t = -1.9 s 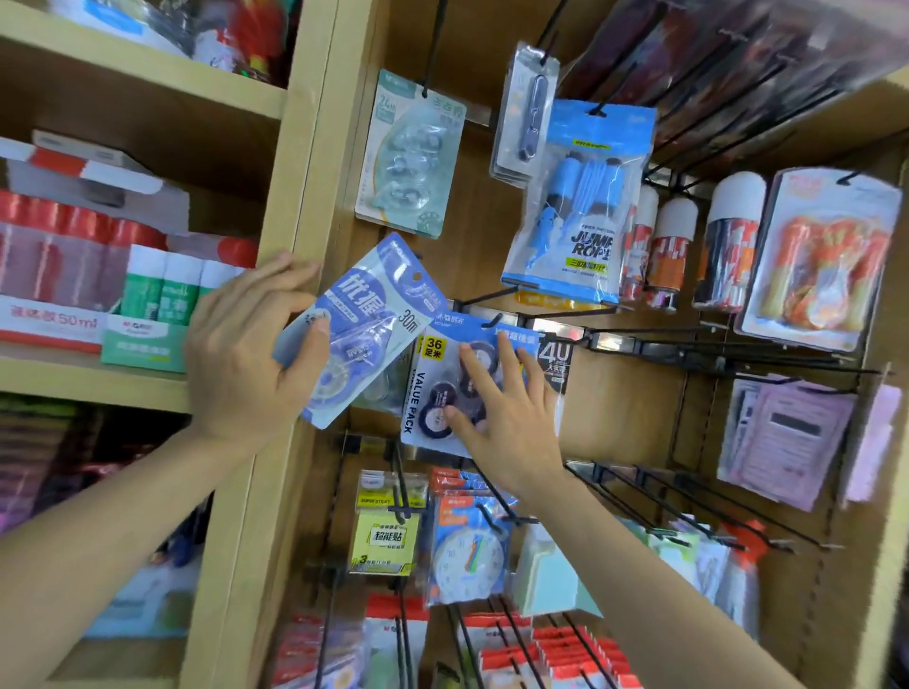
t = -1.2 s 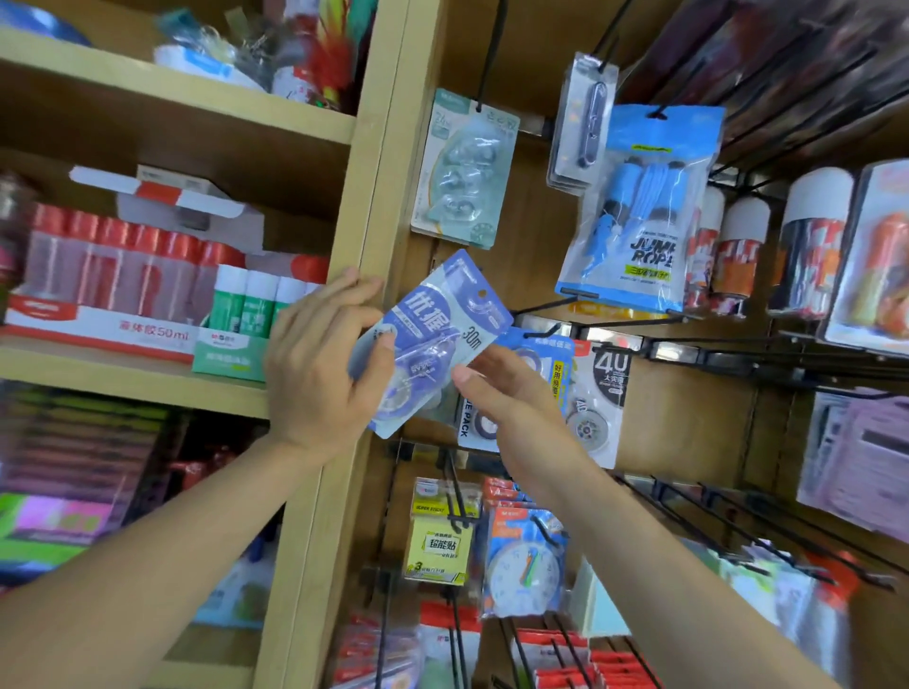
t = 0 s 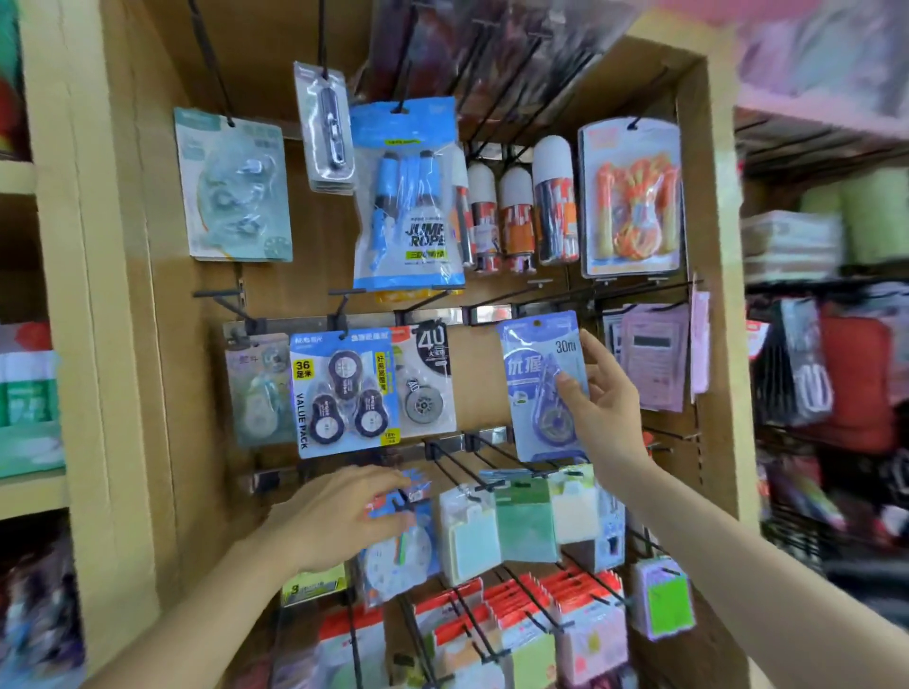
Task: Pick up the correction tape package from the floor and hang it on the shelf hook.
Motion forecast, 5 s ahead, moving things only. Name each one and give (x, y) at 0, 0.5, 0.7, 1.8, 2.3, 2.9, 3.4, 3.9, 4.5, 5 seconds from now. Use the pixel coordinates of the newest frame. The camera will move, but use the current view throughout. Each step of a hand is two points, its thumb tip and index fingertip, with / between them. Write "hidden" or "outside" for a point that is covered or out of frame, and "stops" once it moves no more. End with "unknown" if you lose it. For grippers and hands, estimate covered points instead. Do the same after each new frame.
blue 30m correction tape package: (545, 386) (533, 368) (521, 374) (485, 373) stops
left hand: (418, 520)/(410, 477) (412, 555)/(430, 483) (414, 558)/(430, 487) (398, 551)/(419, 476) outside/(397, 664) outside unknown
right hand: (560, 370)/(574, 332) (546, 354)/(559, 322) (532, 358)/(541, 330) (475, 422)/(471, 420) (504, 655)/(498, 644) outside outside outside outside outside

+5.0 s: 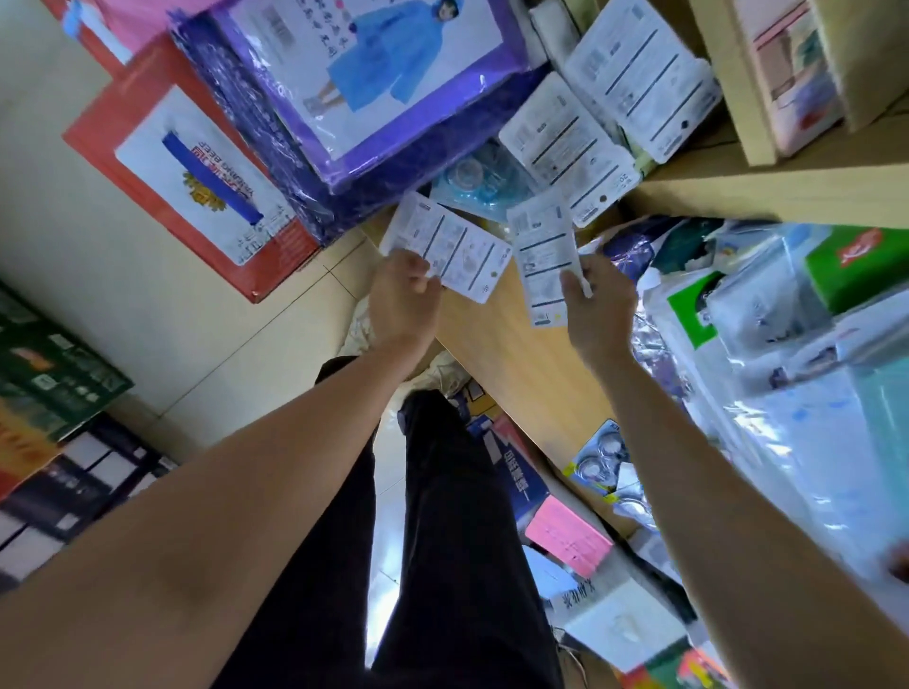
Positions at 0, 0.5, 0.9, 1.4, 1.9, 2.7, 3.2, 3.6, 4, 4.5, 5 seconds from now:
blue 30m correction tape package: (447, 247) (455, 239) (485, 258) (458, 271) (474, 295) outside hidden hidden hidden hidden hidden
pink correction tape package: (547, 257) (539, 343) (548, 340) (561, 327) (561, 371) outside hidden hidden hidden hidden hidden
left hand: (436, 281)/(426, 268) (430, 272)/(450, 234) (462, 273)/(457, 268) (448, 298)/(445, 289) (455, 324)/(458, 320) unknown
right hand: (569, 276)/(567, 273) (566, 358)/(558, 337) (555, 370)/(559, 347) (575, 331)/(581, 351) (597, 349)/(582, 377) outside unknown

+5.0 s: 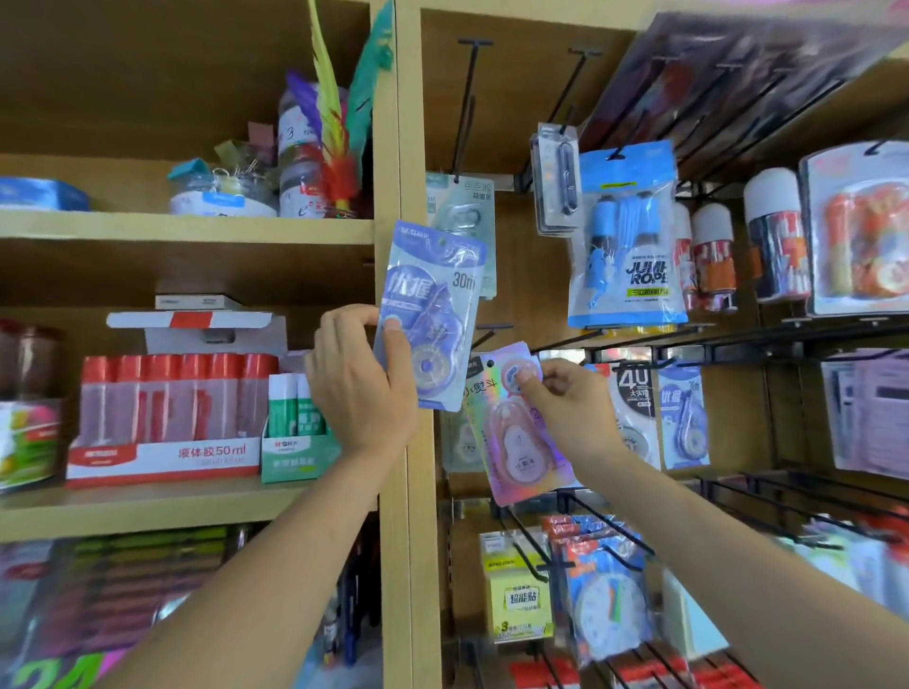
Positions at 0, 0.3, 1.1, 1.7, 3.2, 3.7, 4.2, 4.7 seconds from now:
blue 30m correction tape package: (430, 315) (434, 319) (449, 322) (524, 347) (778, 419) (791, 419) (769, 420) (745, 405)
pink correction tape package: (517, 423) (503, 430) (474, 426) stops
left hand: (392, 316)/(379, 323) (394, 317)/(381, 325) (405, 321)/(390, 326) (424, 338)/(412, 324) (724, 568)/(672, 560) (728, 569)/(686, 552) (729, 566)/(683, 552) (715, 565)/(672, 550)
right hand: (521, 369)/(523, 387) (512, 381)/(518, 381) (475, 407)/(466, 388) (531, 392)/(527, 368) (794, 444)/(810, 387) (809, 445)/(813, 399) (786, 433)/(789, 398) (698, 447)/(706, 389)

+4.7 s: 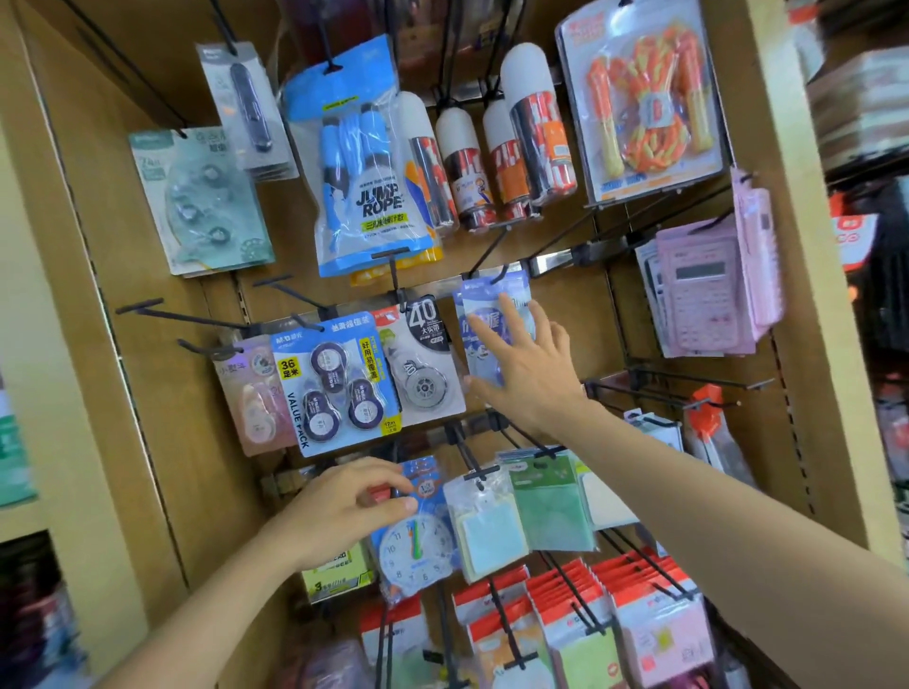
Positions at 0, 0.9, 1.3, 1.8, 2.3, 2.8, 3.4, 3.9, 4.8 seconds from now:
left hand: (414, 503)/(421, 488) (398, 524)/(401, 478) outside outside unknown
right hand: (465, 376)/(474, 313) (508, 558)/(493, 517) outside outside outside outside outside outside outside

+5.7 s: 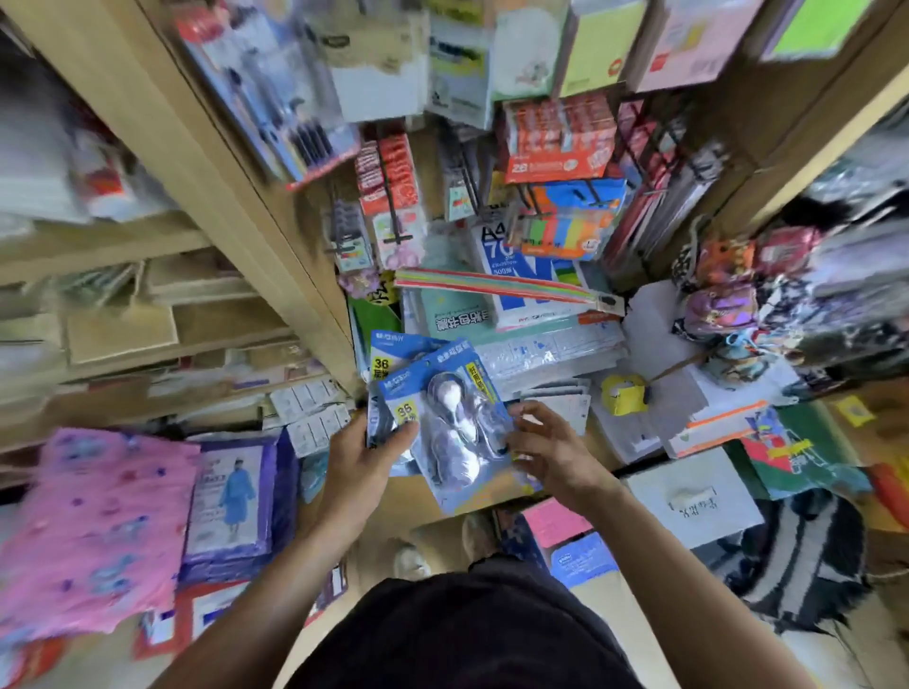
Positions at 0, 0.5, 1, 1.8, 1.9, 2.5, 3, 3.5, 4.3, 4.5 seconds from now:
correction tape value pack: (396, 372) (258, 361) (38, 65) hidden hidden hidden hidden hidden hidden hidden
correction tape value pack: (450, 423) (390, 360) (309, 31) hidden hidden hidden hidden hidden hidden hidden
left hand: (413, 428)/(410, 421) (282, 372)/(257, 349) (46, 144)/outside unknown
right hand: (502, 449)/(509, 422) (446, 392)/(453, 370) (424, 161)/(446, 122) unknown

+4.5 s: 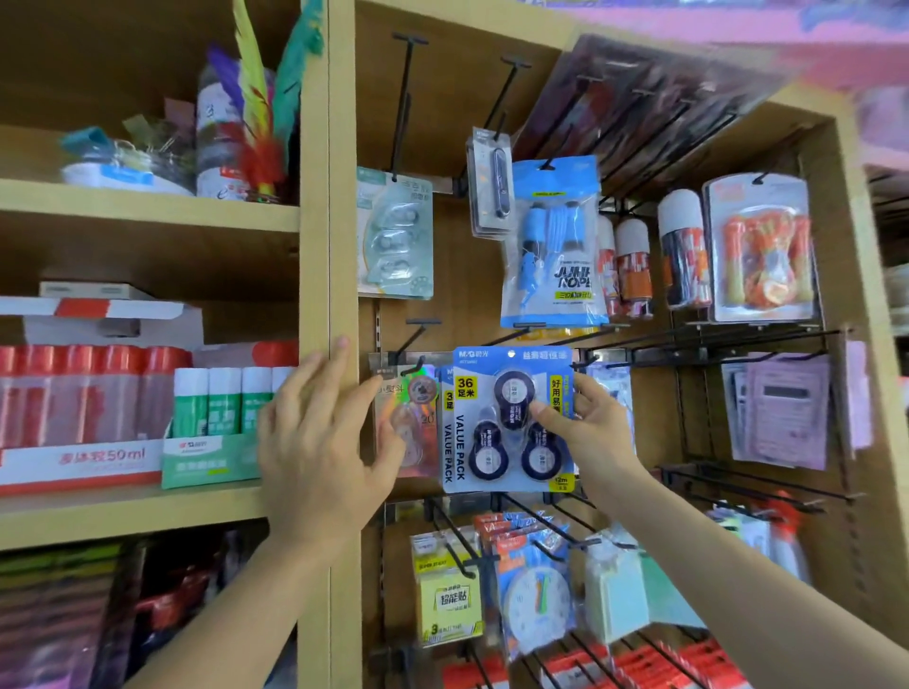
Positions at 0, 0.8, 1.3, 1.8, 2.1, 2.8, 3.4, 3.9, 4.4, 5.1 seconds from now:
correction tape value pack: (513, 418) (499, 430) (489, 428) (499, 431) (499, 431) hidden hidden hidden hidden hidden
left hand: (386, 416)/(367, 382) (384, 418)/(368, 388) (384, 421)/(366, 389) (399, 462)/(386, 406) outside unknown
right hand: (532, 405)/(541, 381) (480, 453)/(493, 388) (475, 451)/(475, 387) (517, 509)/(503, 453) outside/(532, 653) outside unknown

